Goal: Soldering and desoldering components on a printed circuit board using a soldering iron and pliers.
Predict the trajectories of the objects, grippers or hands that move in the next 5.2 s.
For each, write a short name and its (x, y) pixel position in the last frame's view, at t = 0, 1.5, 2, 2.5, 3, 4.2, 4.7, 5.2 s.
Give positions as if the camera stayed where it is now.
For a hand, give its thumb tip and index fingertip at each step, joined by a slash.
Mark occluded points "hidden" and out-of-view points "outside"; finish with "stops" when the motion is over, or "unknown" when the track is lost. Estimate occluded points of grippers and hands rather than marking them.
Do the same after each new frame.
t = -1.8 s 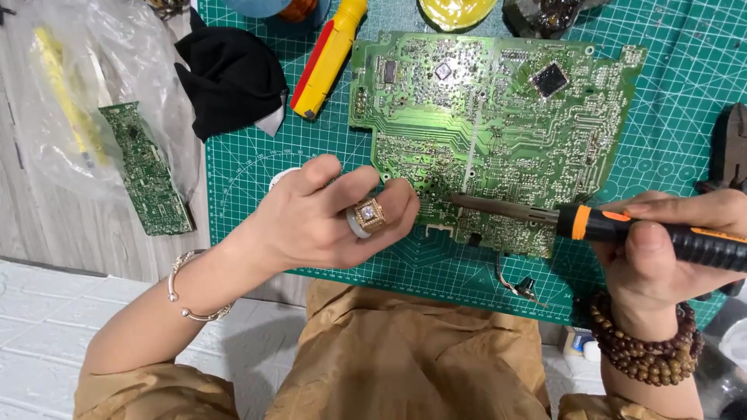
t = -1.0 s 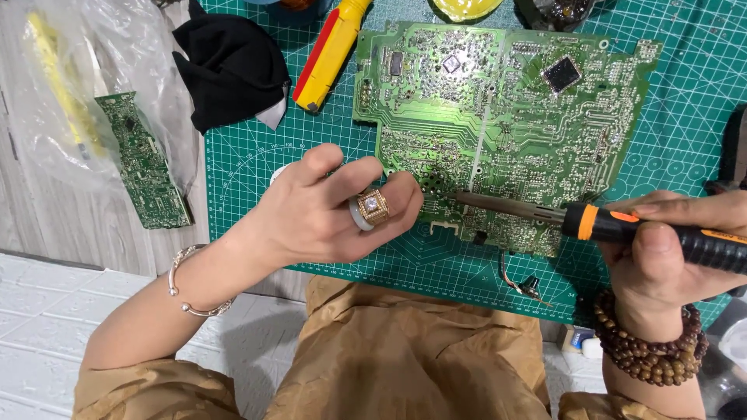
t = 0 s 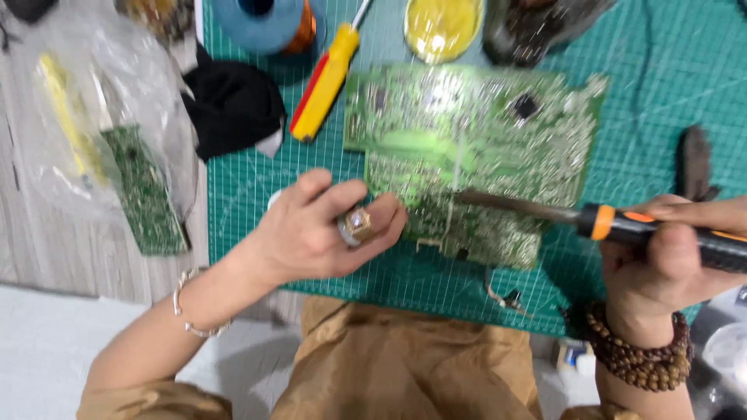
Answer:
black and orange soldering iron: (609, 224) (615, 221) (574, 223) (574, 225) (571, 229) stops
left hand: (388, 205)/(397, 205) (389, 204)/(396, 204) (388, 191)/(396, 203) (392, 195)/(403, 207) (394, 193)/(405, 206) (397, 191)/(403, 204) stops
right hand: (674, 221)/(671, 214) (683, 208)/(678, 204) (621, 209)/(636, 202) (623, 210)/(634, 202) (617, 220)/(621, 208) stops

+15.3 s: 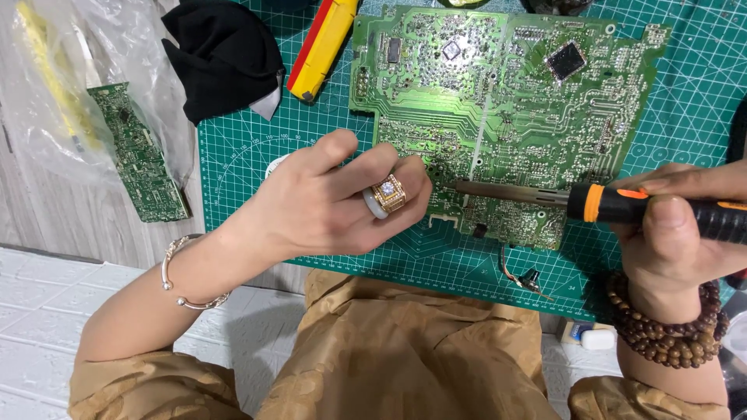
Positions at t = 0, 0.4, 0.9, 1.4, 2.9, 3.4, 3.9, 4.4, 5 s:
black and orange soldering iron: (601, 204) (602, 204) (598, 203) (611, 198) (634, 187) (645, 190) (642, 188) (640, 188) (631, 188)
left hand: (398, 154)/(426, 163) (391, 152)/(418, 167) (393, 154)/(418, 167) (394, 153)/(418, 166) (369, 153)/(380, 151) (375, 150)/(388, 146) (375, 146)/(390, 141) (386, 146)/(392, 141) (388, 152)/(394, 143)
right hand: (659, 197)/(658, 179) (667, 196)/(663, 183) (660, 197)/(657, 184) (680, 191)/(675, 179) (724, 185)/(698, 176) (738, 187)/(703, 181) (737, 185)/(704, 180) (728, 183)/(705, 178) (714, 178)/(699, 172)

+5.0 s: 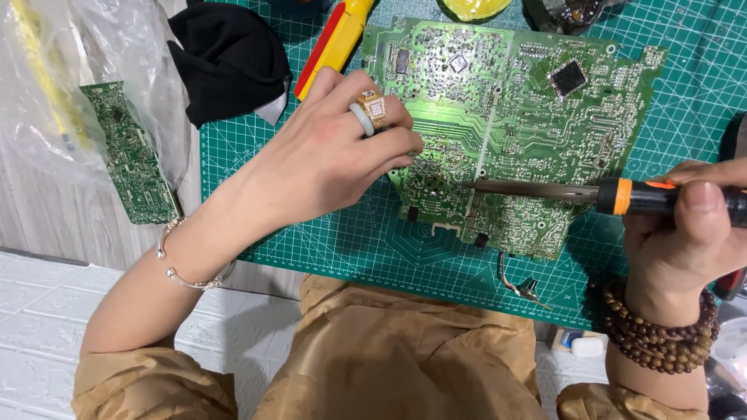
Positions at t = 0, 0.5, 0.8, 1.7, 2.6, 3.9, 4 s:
black and orange soldering iron: (626, 197) (625, 196) (622, 197) (607, 199) stops
thin solder wire: (425, 163) (433, 166) (435, 166) (435, 169) (426, 171) (429, 178) (429, 178)
left hand: (406, 153)/(414, 143) (416, 151)/(417, 145) (410, 147)/(415, 152) (400, 153)/(418, 147) (398, 159)/(413, 146) (402, 167)/(412, 158) (404, 164)/(415, 157)
right hand: (703, 188)/(688, 183) (702, 184)/(687, 182) (696, 187)/(678, 182) (671, 183)/(662, 179) stops

